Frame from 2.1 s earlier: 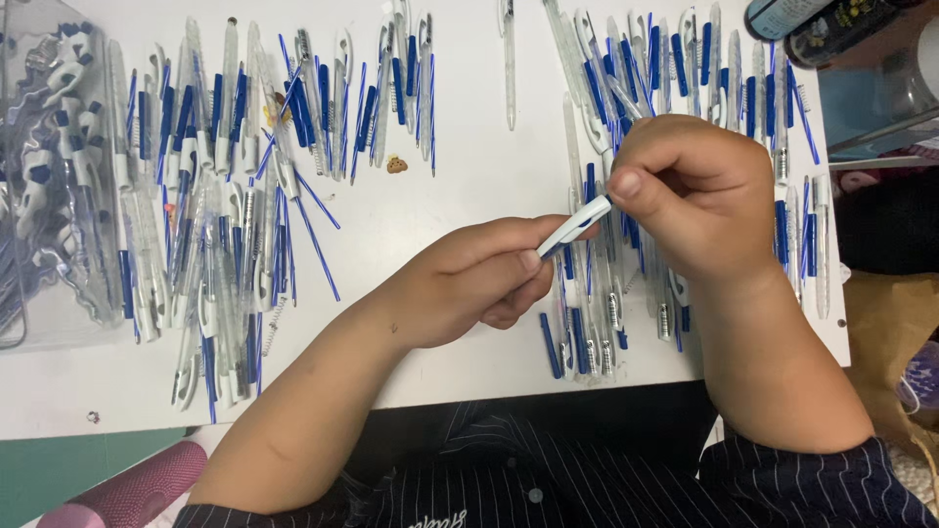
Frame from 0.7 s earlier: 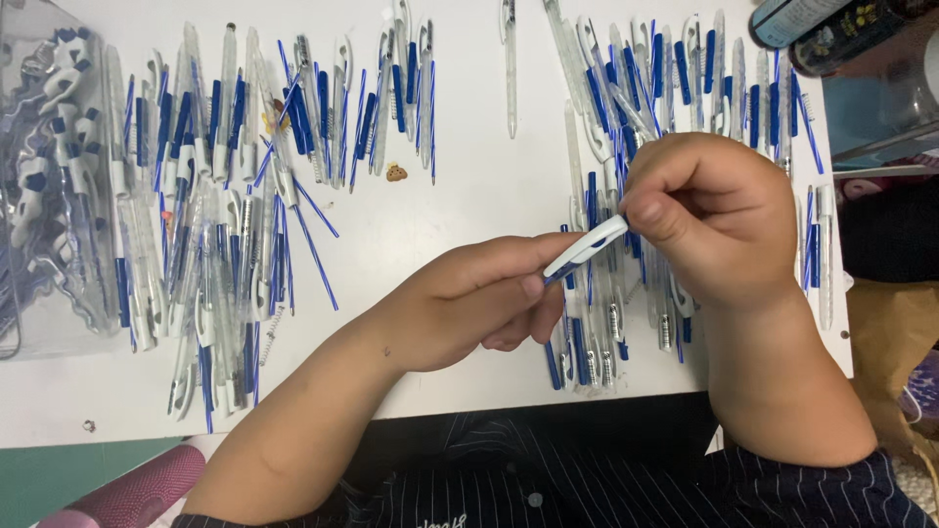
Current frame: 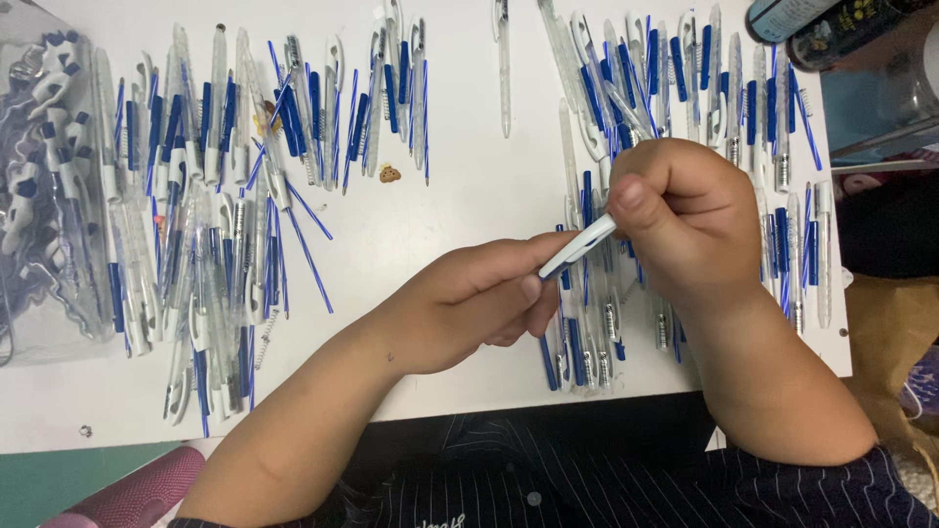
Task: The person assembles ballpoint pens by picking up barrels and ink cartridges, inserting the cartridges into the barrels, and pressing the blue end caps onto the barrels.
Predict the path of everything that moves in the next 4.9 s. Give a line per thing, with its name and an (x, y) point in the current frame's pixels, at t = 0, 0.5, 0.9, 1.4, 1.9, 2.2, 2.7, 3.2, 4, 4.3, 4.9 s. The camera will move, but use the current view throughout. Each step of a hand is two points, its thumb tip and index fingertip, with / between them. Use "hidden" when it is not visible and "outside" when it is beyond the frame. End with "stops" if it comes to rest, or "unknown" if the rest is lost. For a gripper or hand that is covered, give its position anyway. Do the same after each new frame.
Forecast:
clear pen with white clip and blue cap: (562, 261) (502, 189) (536, 218) (385, 161) hidden hidden hidden hidden hidden hidden hidden
clear pen barrel with white clip: (568, 290) (568, 290) (568, 290) (568, 290) (568, 290) (568, 290) (568, 290) (568, 295) (514, 250) (527, 263) (529, 255)
left hand: (533, 281)/(586, 234) (487, 208)/(524, 209) (519, 228)/(554, 210) (375, 205)/(392, 144) (31, 216)/outside (438, 247)/(432, 206) (496, 237)/(503, 216) (556, 300)/(597, 281) (516, 259)/(531, 225) (529, 272)/(545, 238) (533, 266)/(547, 234)
right hand: (621, 186)/(635, 223) (649, 114)/(642, 146) (581, 185)/(551, 149) (772, 123)/outside (714, 201)/(713, 174) (596, 278)/(620, 283) (604, 279)/(618, 280) (584, 245)/(573, 258) (556, 299)/(550, 256) (574, 344)/(557, 315) (595, 304)/(589, 290)

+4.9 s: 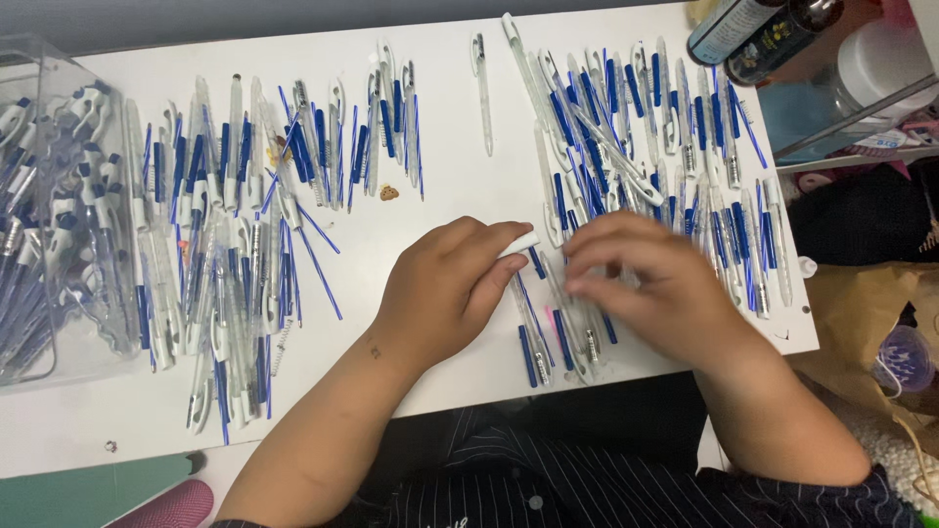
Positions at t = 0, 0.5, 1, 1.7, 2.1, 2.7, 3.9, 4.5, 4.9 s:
clear pen barrel with white clip: (514, 248) (516, 260) (506, 246) (495, 233) (479, 220) (509, 245) (492, 229) (498, 250) (501, 256)
thin blue ink cartridge: (528, 305) (528, 305) (528, 305) (516, 273) (528, 263) (558, 238) hidden hidden hidden
blue pen end cap: (527, 355) (527, 355) (527, 355) (527, 355) (527, 355) (527, 355) (513, 333) (576, 212) (574, 207)
left hand: (517, 255)/(528, 228) (525, 275)/(543, 245) (513, 260)/(522, 229) (497, 235)/(510, 216) (483, 226)/(501, 206) (510, 259)/(529, 230) (492, 228)/(509, 204) (513, 261)/(529, 227) (515, 267)/(532, 232)
right hand: (574, 287)/(568, 274) (568, 240)/(574, 227) (546, 291)/(544, 274) (527, 286)/(534, 285) (553, 237)/(548, 223) (628, 248)/(603, 236) (525, 335)/(525, 325) (580, 219)/(586, 194) (580, 216)/(606, 184)

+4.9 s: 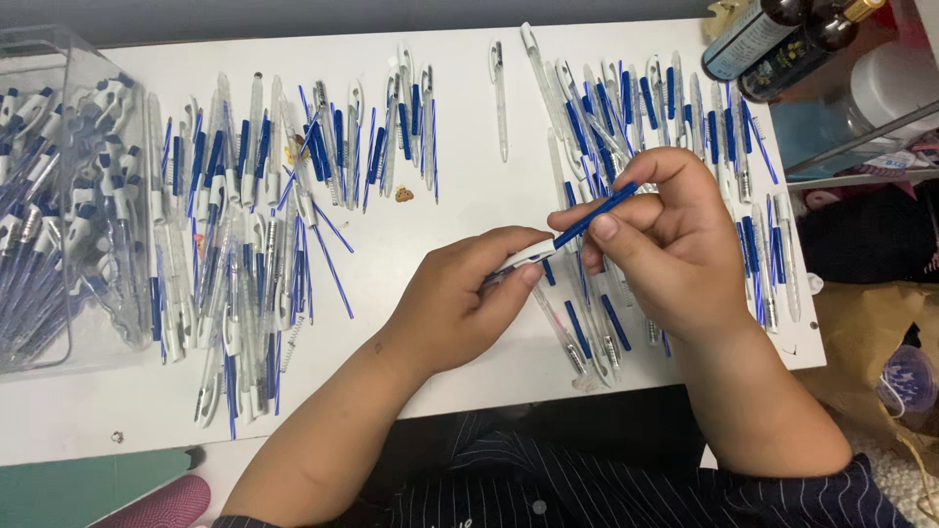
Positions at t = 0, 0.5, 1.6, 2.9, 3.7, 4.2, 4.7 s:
clear pen barrel with white clip: (518, 261) (516, 257) (499, 265) (500, 254) (497, 229) (417, 213) hidden
blue pen end cap: (596, 216) (584, 237) (536, 223) (531, 202) (522, 182) (448, 147) hidden
left hand: (534, 272)/(552, 238) (530, 267)/(553, 245) (527, 275)/(532, 241) (487, 264)/(535, 223) (487, 263)/(510, 195) (417, 229)/(411, 168) unknown
right hand: (601, 224)/(628, 193) (605, 240)/(594, 224) (530, 227)/(524, 236) (539, 178)/(545, 191) (580, 228)/(559, 166) (684, 134)/(686, 96) (646, 155)/(639, 132)

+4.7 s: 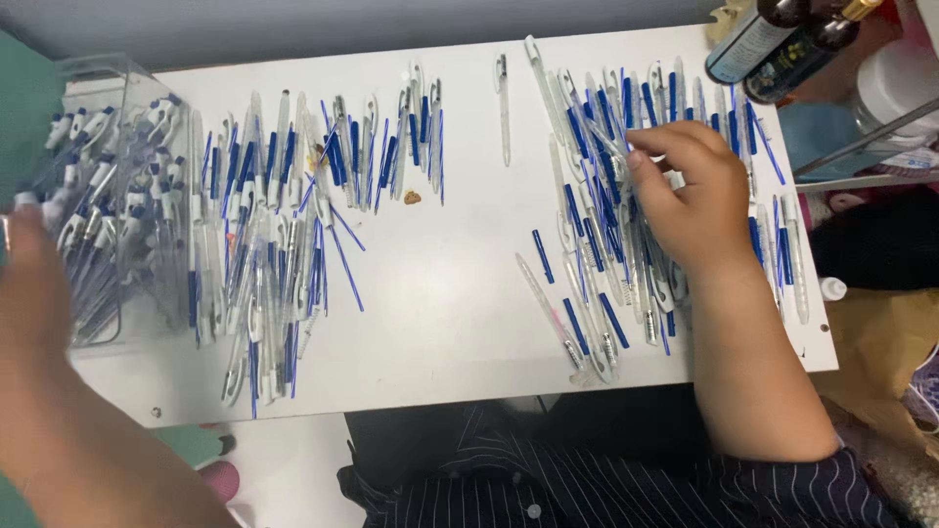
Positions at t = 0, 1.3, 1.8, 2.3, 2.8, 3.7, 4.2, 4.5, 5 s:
clear pen barrel with white clip: (550, 311) (500, 226) (474, 220) (518, 259) (517, 262) (506, 249) (498, 242) (512, 258) (523, 272)
thin blue ink cartridge: hidden hidden hidden hidden hidden (570, 256) (604, 236) (632, 219) (672, 171)
right hand: (638, 156)/(631, 134) (613, 280)/(602, 262) (602, 268)/(591, 245) (598, 225)/(588, 215) (566, 245)/(558, 222) (590, 289)/(588, 278) (591, 269)/(601, 264) (636, 233)/(625, 241) (621, 218)/(616, 218)

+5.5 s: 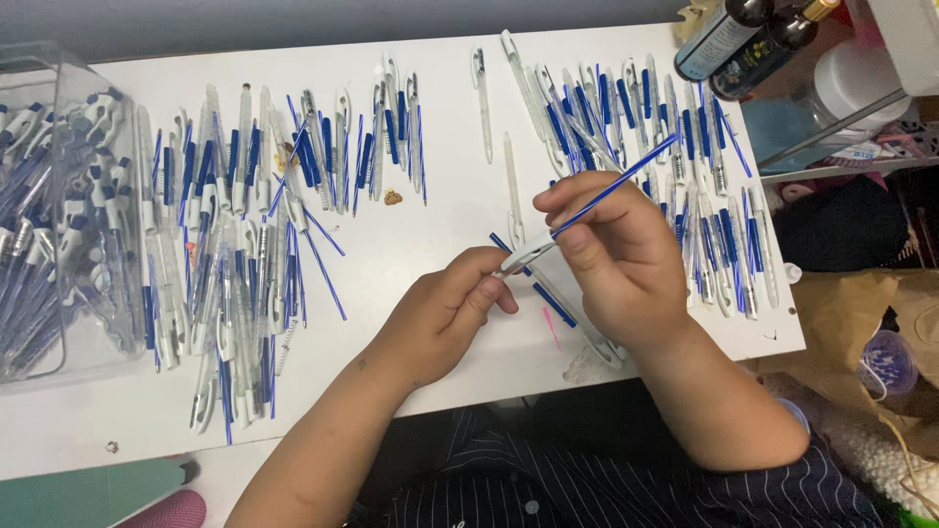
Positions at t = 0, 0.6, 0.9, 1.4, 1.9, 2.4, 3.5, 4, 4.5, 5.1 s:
clear pen barrel with white clip: (511, 264) (491, 248) (495, 245) (506, 255) (514, 264) (517, 286) (512, 281) (510, 269) (519, 274) (511, 273)
thin blue ink cartridge: (613, 185) (479, 260) (482, 258) (495, 264) (501, 273) (505, 288) (506, 291) (500, 283) (512, 285) (504, 285)
blue pen end cap: (555, 305) (541, 288) (569, 263) (638, 200) (619, 202) (603, 274) (567, 234) (564, 229) (560, 224) (546, 223)
left hand: (495, 285)/(514, 272) (475, 261)/(497, 253) (475, 259)/(497, 248) (487, 277)/(503, 266) (491, 285)/(509, 271) (496, 300)/(513, 279) (497, 302)/(517, 313) (501, 300)/(506, 298) (504, 307)/(526, 311) (507, 306)/(516, 309)
right hand: (569, 225)/(562, 223) (548, 298)/(544, 285) (548, 291)/(544, 280) (675, 187)/(661, 168) (663, 176)/(660, 169) (621, 291)/(613, 262) (578, 214)/(561, 217) (551, 208)/(528, 212) (563, 211)/(538, 216) (546, 211)/(547, 218)

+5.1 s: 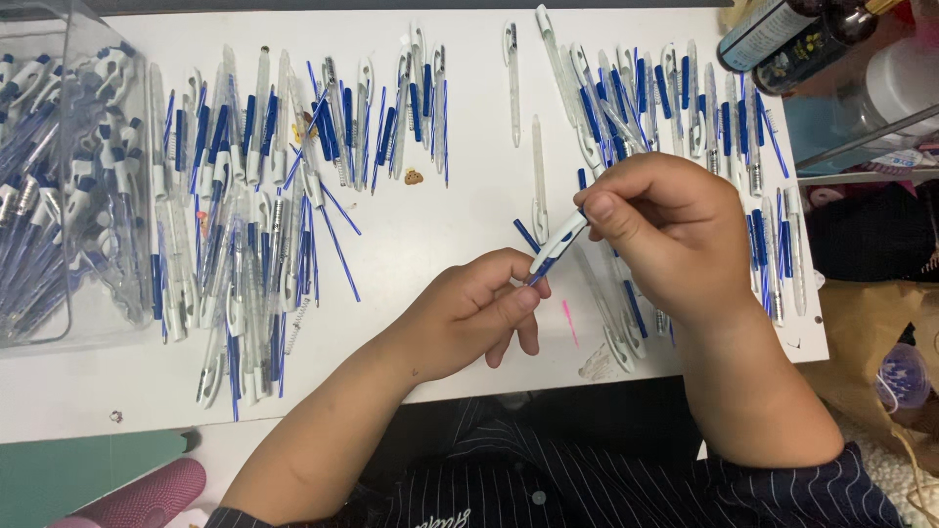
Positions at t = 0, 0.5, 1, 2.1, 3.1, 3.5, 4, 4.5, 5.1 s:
clear pen barrel with white clip: (543, 263) (515, 254) (320, 199) hidden hidden hidden hidden hidden hidden
thin blue ink cartridge: (536, 274) (509, 266) hidden hidden hidden hidden hidden hidden hidden
blue pen end cap: (584, 211) (541, 211) hidden hidden hidden hidden hidden hidden hidden
clear pen barrel with white clip: (627, 323) (627, 323) (627, 323) (602, 287) (530, 278) (533, 281) (521, 271) (536, 280) (532, 273)
small metal spring: hidden hidden hidden hidden hidden hidden hidden (599, 229) (571, 256)
left hand: (535, 297)/(542, 299) (517, 277)/(542, 262) (322, 224)/(336, 219) (556, 324)/(607, 294) (506, 287)/(514, 263) (514, 286)/(515, 268) (509, 280)/(517, 250) (513, 291)/(529, 263) (516, 292)/(528, 264)
right hand: (587, 198)/(587, 206) (576, 231)/(551, 192) (738, 195)/(780, 145) (601, 302)/(590, 292) (638, 174)/(629, 171) (620, 185)/(623, 177) (629, 189)/(632, 181) (609, 227)/(588, 196) (583, 254)/(576, 241)

